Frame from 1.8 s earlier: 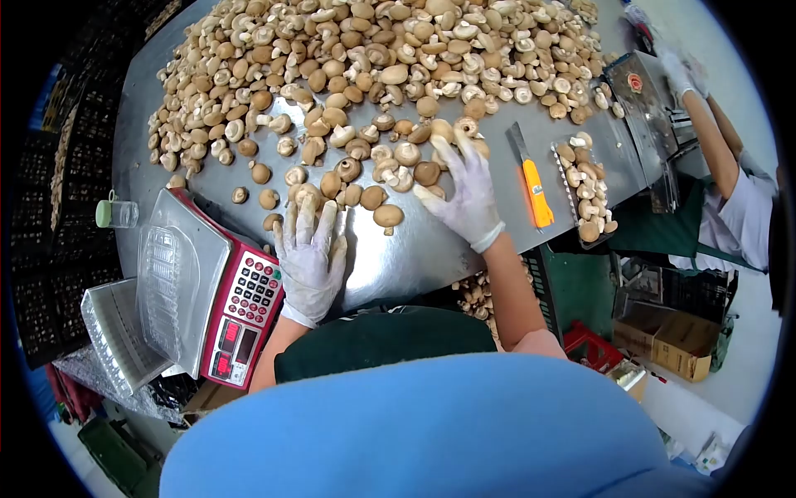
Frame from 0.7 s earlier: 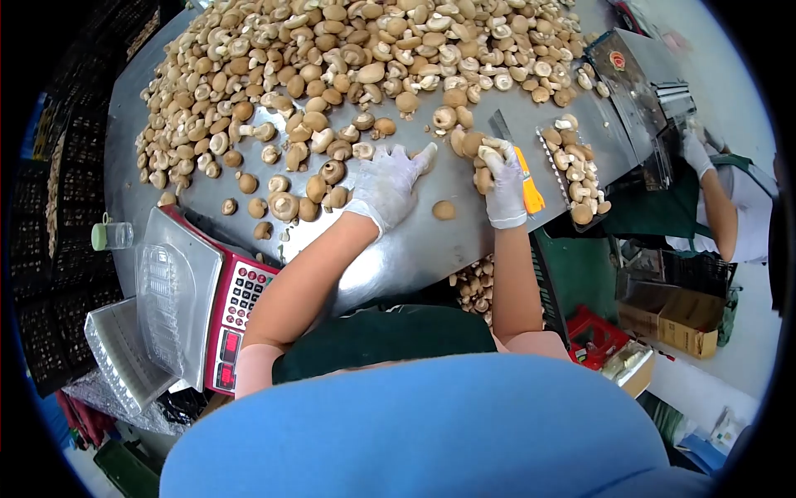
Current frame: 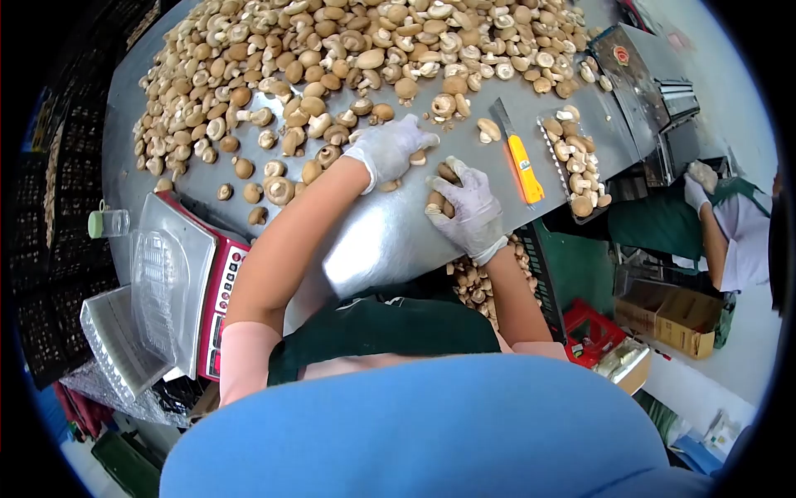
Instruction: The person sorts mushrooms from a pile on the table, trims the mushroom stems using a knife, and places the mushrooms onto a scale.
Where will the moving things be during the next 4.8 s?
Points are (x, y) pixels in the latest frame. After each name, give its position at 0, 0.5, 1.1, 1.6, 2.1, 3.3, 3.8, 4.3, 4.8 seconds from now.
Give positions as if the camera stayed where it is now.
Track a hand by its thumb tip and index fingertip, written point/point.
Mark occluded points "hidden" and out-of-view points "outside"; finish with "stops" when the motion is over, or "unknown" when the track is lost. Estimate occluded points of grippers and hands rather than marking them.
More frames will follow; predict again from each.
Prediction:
orange utility knife: (519, 154) (519, 154) (519, 154) (519, 154) (519, 154) (466, 212) (491, 175) (484, 145) (408, 174)
handful of brown mushrooms: (443, 190) (448, 195) (190, 229) (130, 286) (138, 272) hidden hidden hidden hidden
handful of brown mushrooms: (408, 159) (334, 195) (181, 316) (147, 321) (153, 311) stops
handful of brown mushrooms: hidden hidden hidden hidden hidden (411, 247) (383, 241) (345, 188) (290, 223)
handful of pale mushrooms: hidden hidden hidden hidden (485, 130) (485, 130) (485, 130) (464, 146) (382, 180)
left hand: (403, 157)/(429, 144) (341, 207)/(345, 180) (196, 312)/(176, 294) (160, 321)/(128, 303) (203, 297)/(173, 265) (410, 233)/(421, 231) (401, 256)/(396, 226) (352, 197)/(363, 172) (279, 207)/(302, 176)
right hand: (435, 209)/(435, 185) (437, 208)/(444, 178) (209, 233)/(197, 217) (139, 316)/(122, 294) (484, 170)/(482, 145) (454, 224)/(455, 219) (475, 179)/(484, 171) (455, 146)/(471, 132) (381, 174)/(380, 174)

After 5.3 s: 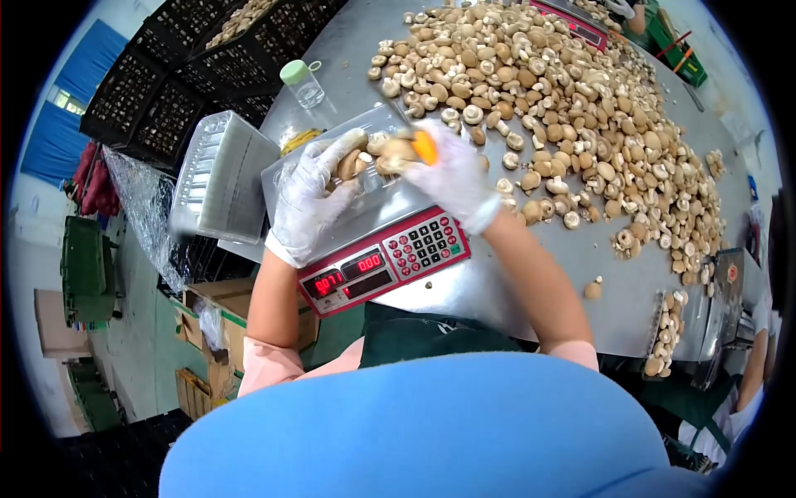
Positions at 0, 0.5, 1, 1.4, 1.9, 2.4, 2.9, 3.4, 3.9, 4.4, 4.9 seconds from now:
orange utility knife: (423, 146) (499, 200) (621, 321) (633, 365) (624, 241) (618, 294) (635, 340) (619, 320) (554, 210) (571, 265) (586, 271)
handful of brown mushrooms: (350, 163) (339, 165) (323, 169) (314, 178) stops
handful of pale mushrooms: (396, 154) (374, 154) (374, 154) (374, 154) hidden hidden hidden hidden hidden hidden hidden
small cluster of mushrooms: (632, 237) (632, 237) (632, 237) (632, 237) (630, 247) (628, 258) (618, 337) hidden hidden hidden hidden
handful of brown mushrooms: hidden hidden hidden hidden hidden hidden (522, 211) (552, 220) (516, 200) (541, 239) (534, 247)
left hand: (358, 182)/(358, 137) (349, 174)/(331, 134) (314, 181)/(301, 154) (304, 182)/(282, 157) (296, 187)/(284, 175) (345, 172)/(342, 144) (500, 238)/(513, 216) (553, 240)/(559, 209) (523, 196)/(519, 193) (549, 249)/(556, 228) (536, 262)/(540, 236)
right hand: (390, 165)/(404, 137) (486, 206)/(494, 181) (619, 303)/(606, 301) (626, 353)/(617, 359) (617, 240)/(623, 227) (634, 259)/(630, 247) (624, 330)/(621, 326) (604, 313)/(608, 301) (546, 213)/(552, 194) (553, 258)/(571, 225) (574, 272)/(590, 244)

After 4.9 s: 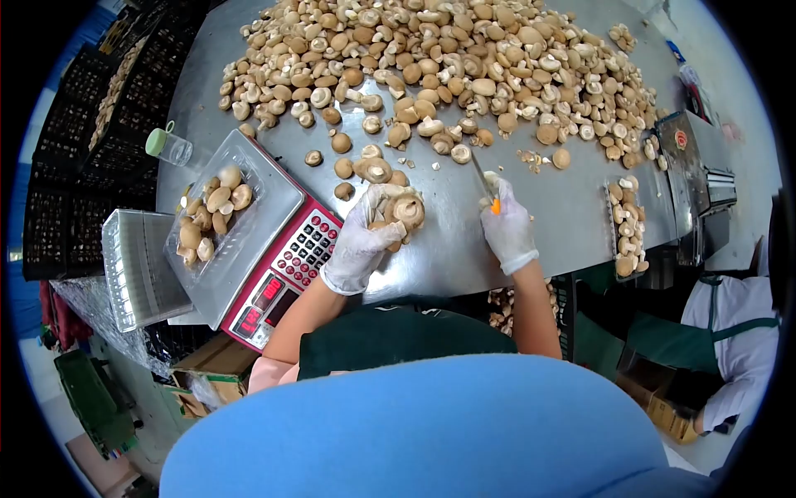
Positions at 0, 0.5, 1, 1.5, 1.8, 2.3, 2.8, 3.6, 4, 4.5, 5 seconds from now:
orange utility knife: (494, 203) (423, 233) (480, 213) (488, 206) stops
handful of brown mushrooms: (399, 212) (392, 216) (396, 214) (372, 278) (362, 289) (163, 267) (181, 239) (163, 279) (177, 255) (174, 265) (201, 258)
left hand: (403, 228)/(408, 194) (411, 235)/(393, 195) (411, 234)/(394, 199) (380, 278)/(389, 257) (348, 276)/(372, 266) (165, 272)/(144, 257) (159, 246)/(162, 240) (145, 273)/(142, 275) (154, 263)/(156, 259) (146, 279)/(146, 273) (191, 272)/(159, 252)
right hand: (484, 207)/(489, 171) (420, 238)/(419, 181) (470, 218)/(483, 167) (482, 216)/(490, 190) (380, 195)/(351, 171) (243, 156)/(229, 143) (213, 232)/(189, 213) (225, 191)/(209, 177) (208, 244)/(192, 234) (177, 261)/(174, 258) (455, 258)/(460, 245)

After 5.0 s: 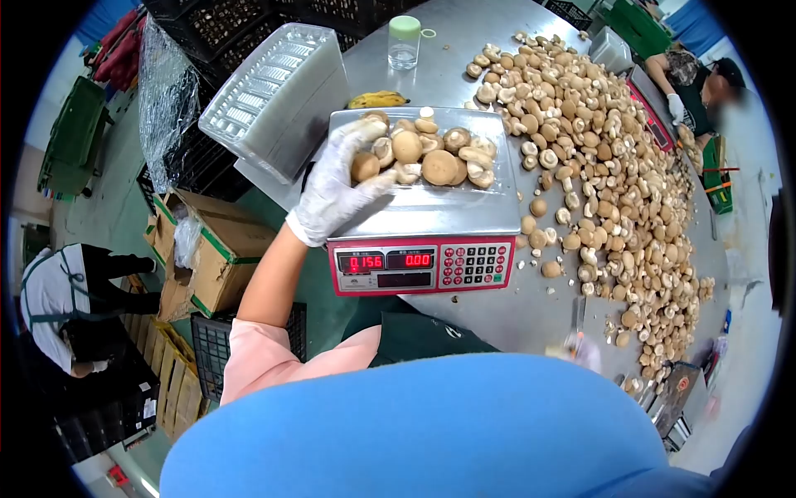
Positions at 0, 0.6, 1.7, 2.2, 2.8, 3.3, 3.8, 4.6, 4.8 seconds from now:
clear plastic tray: (424, 154) (424, 154) (424, 154) (424, 154) (424, 154) (421, 156) (450, 173) (587, 398) (597, 396)
left hand: (392, 181)/(382, 128) (414, 124)/(407, 74) (472, 154)/(473, 115) (357, 97)/(362, 67) (291, 146)/(291, 112) (343, 147)/(337, 129) (392, 165)/(393, 138) (605, 361)/(611, 356) (615, 358)/(624, 349)
right hand: (548, 353)/(553, 347) (574, 398)/(580, 393) (587, 277)/(594, 273) (590, 242)/(585, 232) (518, 126)/(509, 122) (509, 171)/(517, 152) (522, 194)/(530, 176) (563, 431)/(566, 433) (567, 429)/(569, 431)

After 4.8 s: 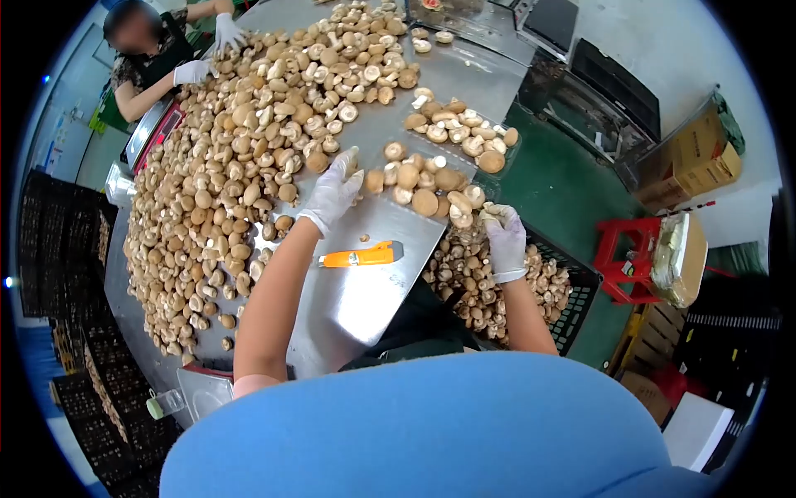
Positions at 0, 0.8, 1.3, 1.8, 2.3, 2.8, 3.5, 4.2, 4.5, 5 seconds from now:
clear plastic tray: (423, 187) (418, 150) stops
clear plastic tray: hidden outside (204, 496) (205, 494) (219, 414) (204, 409) (207, 419) stops
handful of brown mushrooms: hidden hidden hidden hidden (261, 259) (253, 258) (223, 233) (261, 175) (285, 190) (252, 181)
left hand: (361, 179)/(355, 157) (224, 448)/(210, 438) (211, 492)/(209, 491) (208, 497)/outside (241, 443)/(227, 437) (226, 439)/(201, 427) (194, 357)/(179, 339) (244, 228)/(225, 209) (242, 207)/(231, 209) (246, 211)/(232, 208)
right hand: (483, 215)/(486, 208) (437, 166)/(434, 126) (355, 212)/(340, 183) (332, 233)/(319, 207) (277, 283)/(255, 251) (256, 272)/(241, 255) (242, 242)/(230, 249) (253, 193)/(248, 183) (276, 208)/(270, 195) (260, 188)/(245, 187)

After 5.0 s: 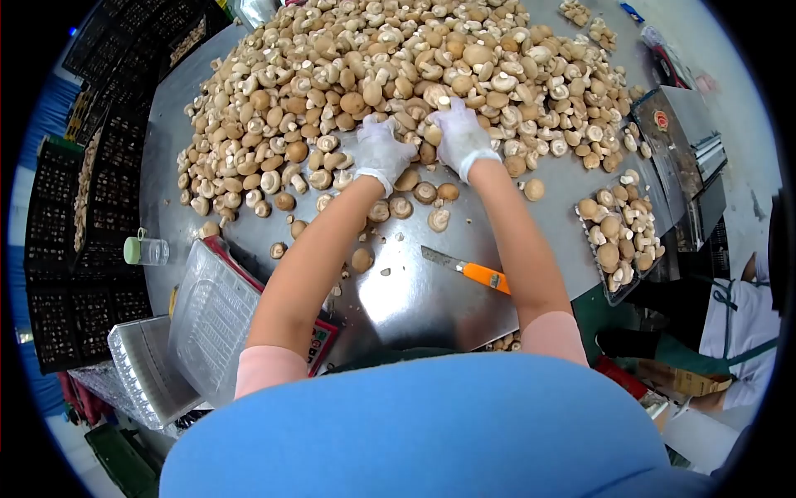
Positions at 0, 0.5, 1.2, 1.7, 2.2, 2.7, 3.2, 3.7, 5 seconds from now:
handful of brown mushrooms: (438, 121) (421, 134) (206, 328) (217, 322) (217, 322) (217, 322) (217, 322) (217, 322) hidden
handful of brown mushrooms: (400, 129) (364, 142) (205, 350) (211, 346) (210, 351) (210, 351) (210, 351) (210, 351) hidden
handful of brown mushrooms: hidden hidden hidden hidden (220, 213) (293, 176) (260, 179) (158, 295) (180, 354)
handful of brown mushrooms: hidden hidden hidden hidden hidden (396, 145) (305, 162) (233, 246) (247, 335)
left hand: (411, 143)/(393, 126) (362, 134)/(380, 131) (212, 367)/(184, 341) (215, 366)/(182, 340) (209, 269)/(196, 220) (286, 185)/(295, 174) (255, 197)/(263, 157) (163, 312)/(145, 268) (193, 366)/(164, 327)
right hand: (446, 138)/(430, 122) (407, 151)/(405, 132) (224, 350)/(185, 325) (300, 190)/(289, 148) (323, 162)/(310, 148) (379, 127)/(371, 121) (310, 179)/(303, 168) (209, 248)/(210, 241) (254, 348)/(232, 332)

